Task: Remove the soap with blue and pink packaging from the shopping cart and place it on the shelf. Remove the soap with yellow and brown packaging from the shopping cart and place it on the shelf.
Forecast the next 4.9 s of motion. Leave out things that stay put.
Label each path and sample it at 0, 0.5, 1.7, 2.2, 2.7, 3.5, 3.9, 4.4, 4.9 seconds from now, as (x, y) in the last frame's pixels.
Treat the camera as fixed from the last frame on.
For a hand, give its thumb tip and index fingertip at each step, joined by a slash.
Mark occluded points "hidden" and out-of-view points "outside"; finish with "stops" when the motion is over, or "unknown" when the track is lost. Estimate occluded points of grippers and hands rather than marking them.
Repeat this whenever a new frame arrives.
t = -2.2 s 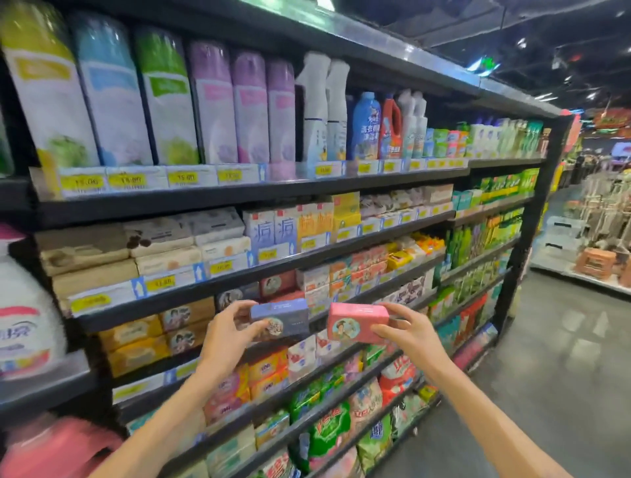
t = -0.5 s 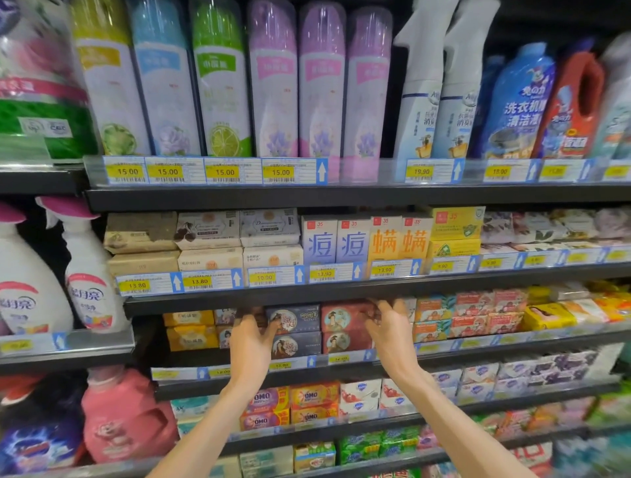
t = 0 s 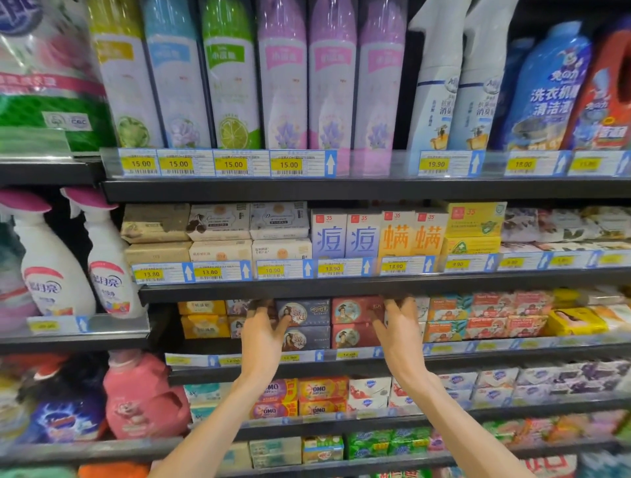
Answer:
left hand: (288, 316)/(277, 314) (236, 407)/(222, 377) unknown
right hand: (377, 323)/(382, 312) (298, 387)/(294, 362) unknown

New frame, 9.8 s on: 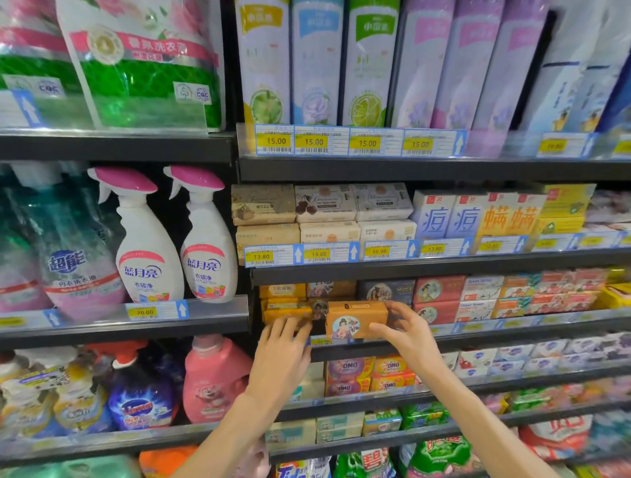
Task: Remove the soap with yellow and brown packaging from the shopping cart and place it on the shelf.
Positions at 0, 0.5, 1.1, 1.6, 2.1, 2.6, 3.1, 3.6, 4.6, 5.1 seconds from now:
brown soap box: (356, 320) (354, 318) (336, 318) stops
left hand: (304, 348)/(305, 327) (311, 347)/(311, 330) (304, 353)/(301, 327) (330, 358)/(337, 334) (333, 352)/(332, 329) (291, 387)/(290, 358) outside unknown
right hand: (371, 325)/(381, 304) (369, 322)/(378, 303) (349, 323)/(357, 306) (351, 339)/(347, 328) (346, 340)/(344, 329) (314, 372)/(307, 351) outside unknown

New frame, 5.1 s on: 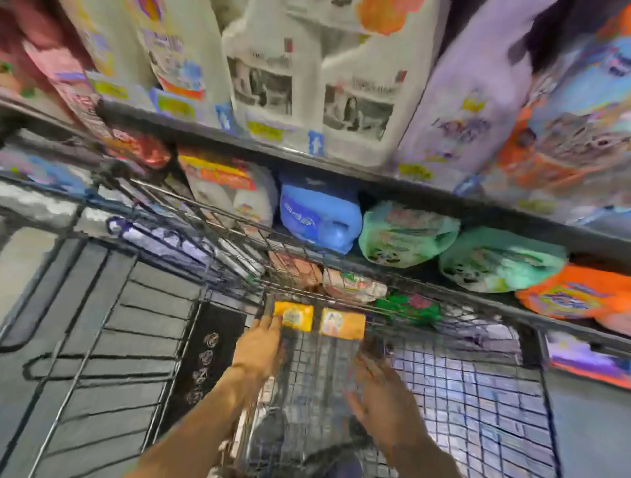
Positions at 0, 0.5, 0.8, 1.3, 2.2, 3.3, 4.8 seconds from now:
yellow soap bar: (294, 316) (294, 316) (295, 340) (285, 352) (409, 352) hidden hidden
brown soap box: (342, 324) (342, 324) (344, 324) (342, 326) (550, 411) hidden hidden
left hand: (278, 341)/(275, 317) (282, 324)/(282, 302) (281, 342)/(279, 331) (280, 366)/(274, 346) (377, 369)/(369, 335) unknown
right hand: (339, 423)/(348, 378) (340, 368)/(344, 336) (351, 337)/(361, 320) (338, 338)/(362, 319) (617, 471)/(627, 433) unknown

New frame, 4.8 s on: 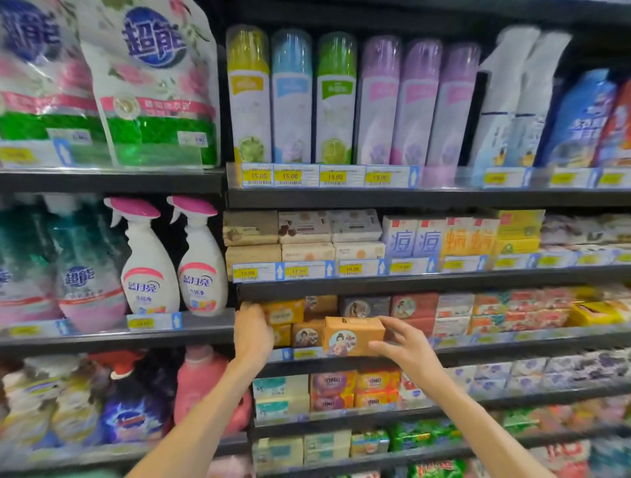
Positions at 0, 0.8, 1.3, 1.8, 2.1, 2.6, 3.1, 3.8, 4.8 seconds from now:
yellow soap bar: (282, 311) (275, 309) (267, 311) stops
brown soap box: (353, 337) (345, 338) (327, 327) (316, 314) stops
left hand: (258, 325)/(262, 319) (285, 345)/(295, 314) (289, 342)/(282, 318) (287, 346)/(279, 324) (286, 347)/(280, 326) (287, 347)/(280, 325) (289, 351)/(283, 324) (291, 354)/(281, 324) (246, 311)/(245, 297)
right hand: (371, 346)/(374, 321) (362, 345)/(367, 322) (342, 334)/(350, 313) (331, 317)/(340, 299) (330, 315)/(343, 300) (302, 351)/(309, 322) (310, 347)/(323, 322) (305, 346)/(314, 319) (287, 314)/(295, 301)

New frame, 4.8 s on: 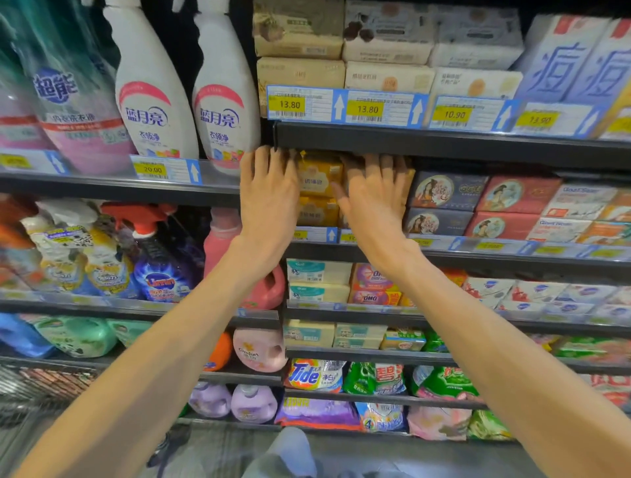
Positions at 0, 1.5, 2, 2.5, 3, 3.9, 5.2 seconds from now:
left hand: (285, 172)/(284, 154) (345, 187)/(347, 161) (352, 183)/(348, 161) (372, 192)/(374, 172) (438, 248)/(452, 225) (462, 239)/(460, 213) (419, 181)/(416, 159)
right hand: (338, 185)/(351, 170) (401, 183)/(422, 165) (403, 183)/(422, 165) (429, 199)/(447, 180) (492, 245)/(503, 224) (518, 233)/(511, 213) (478, 184)/(487, 175)

